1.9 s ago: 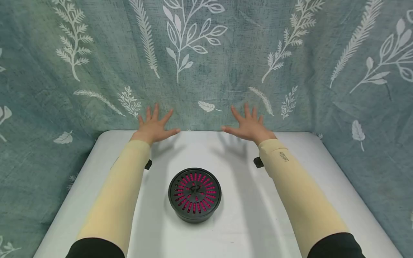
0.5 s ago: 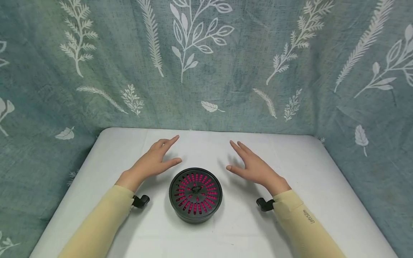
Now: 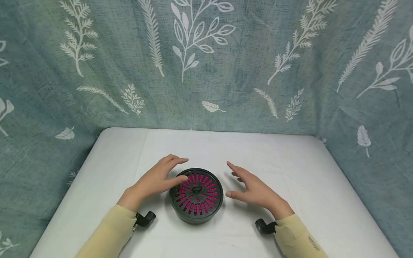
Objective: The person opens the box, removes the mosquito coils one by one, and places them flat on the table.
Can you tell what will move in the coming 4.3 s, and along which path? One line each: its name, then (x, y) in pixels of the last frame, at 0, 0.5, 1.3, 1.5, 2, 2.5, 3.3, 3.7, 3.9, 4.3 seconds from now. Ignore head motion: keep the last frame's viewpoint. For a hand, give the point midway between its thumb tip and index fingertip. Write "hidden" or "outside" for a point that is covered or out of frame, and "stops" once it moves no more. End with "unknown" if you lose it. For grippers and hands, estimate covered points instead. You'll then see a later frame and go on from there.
black slotted round lid: (197, 193) (197, 193) (198, 193) (198, 193) (190, 182) (167, 167) (137, 164) (134, 167) stops
left hand: (193, 168) (202, 182) (204, 189) (204, 189) (194, 177) (171, 163) (142, 159) (137, 161) stops
right hand: (231, 176) (227, 194) (221, 197) stops

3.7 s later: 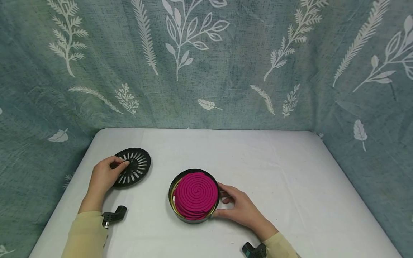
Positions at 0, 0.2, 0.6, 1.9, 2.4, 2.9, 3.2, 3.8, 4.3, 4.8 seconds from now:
left hand: (134, 161) (133, 162) (133, 162) (156, 156) (171, 166) (178, 178) (181, 186) (182, 190) stops
right hand: (219, 195) (219, 195) (218, 195) (219, 195) (220, 195) (220, 195) (219, 195) (219, 195) (220, 194) (216, 176)

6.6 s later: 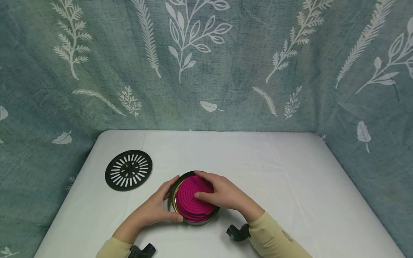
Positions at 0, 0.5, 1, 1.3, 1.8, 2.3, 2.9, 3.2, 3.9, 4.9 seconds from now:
magenta mosquito coil: (197, 195) (196, 197) (196, 197) (196, 198) (196, 198) (196, 198) (196, 198) (196, 198) (208, 176) (225, 155)
right hand: (200, 181) (202, 181) (202, 180) (203, 179) (207, 175) (211, 178) (213, 183) (214, 182) (227, 167) (243, 153)

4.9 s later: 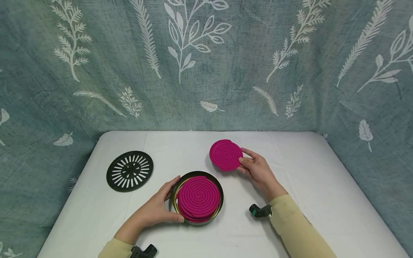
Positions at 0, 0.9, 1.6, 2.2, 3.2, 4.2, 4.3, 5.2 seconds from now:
right hand: (244, 153) (247, 149) (245, 148) (246, 150) (251, 152) (244, 154) (242, 155) (227, 162)

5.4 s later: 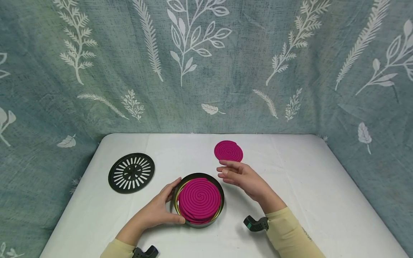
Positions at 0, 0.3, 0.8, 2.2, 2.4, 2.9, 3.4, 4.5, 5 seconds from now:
right hand: (225, 166) (219, 170) (213, 175) (209, 178) (210, 176) (212, 170) (213, 170) (214, 174) (214, 180)

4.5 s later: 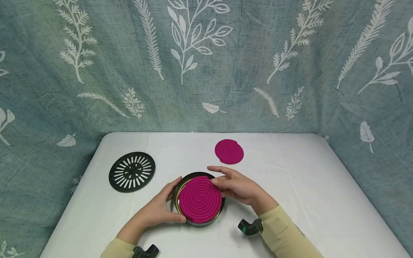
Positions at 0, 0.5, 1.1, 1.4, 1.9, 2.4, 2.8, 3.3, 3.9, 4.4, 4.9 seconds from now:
magenta mosquito coil: (200, 199) (202, 200) (204, 200) (207, 195) (215, 182) (226, 172) (234, 167) (244, 160) (254, 155) (261, 152) (263, 152)
right hand: (215, 173) (215, 179) (217, 183) (221, 179) (231, 169) (242, 162) (250, 158) (259, 154) (269, 150) (276, 147) (279, 146)

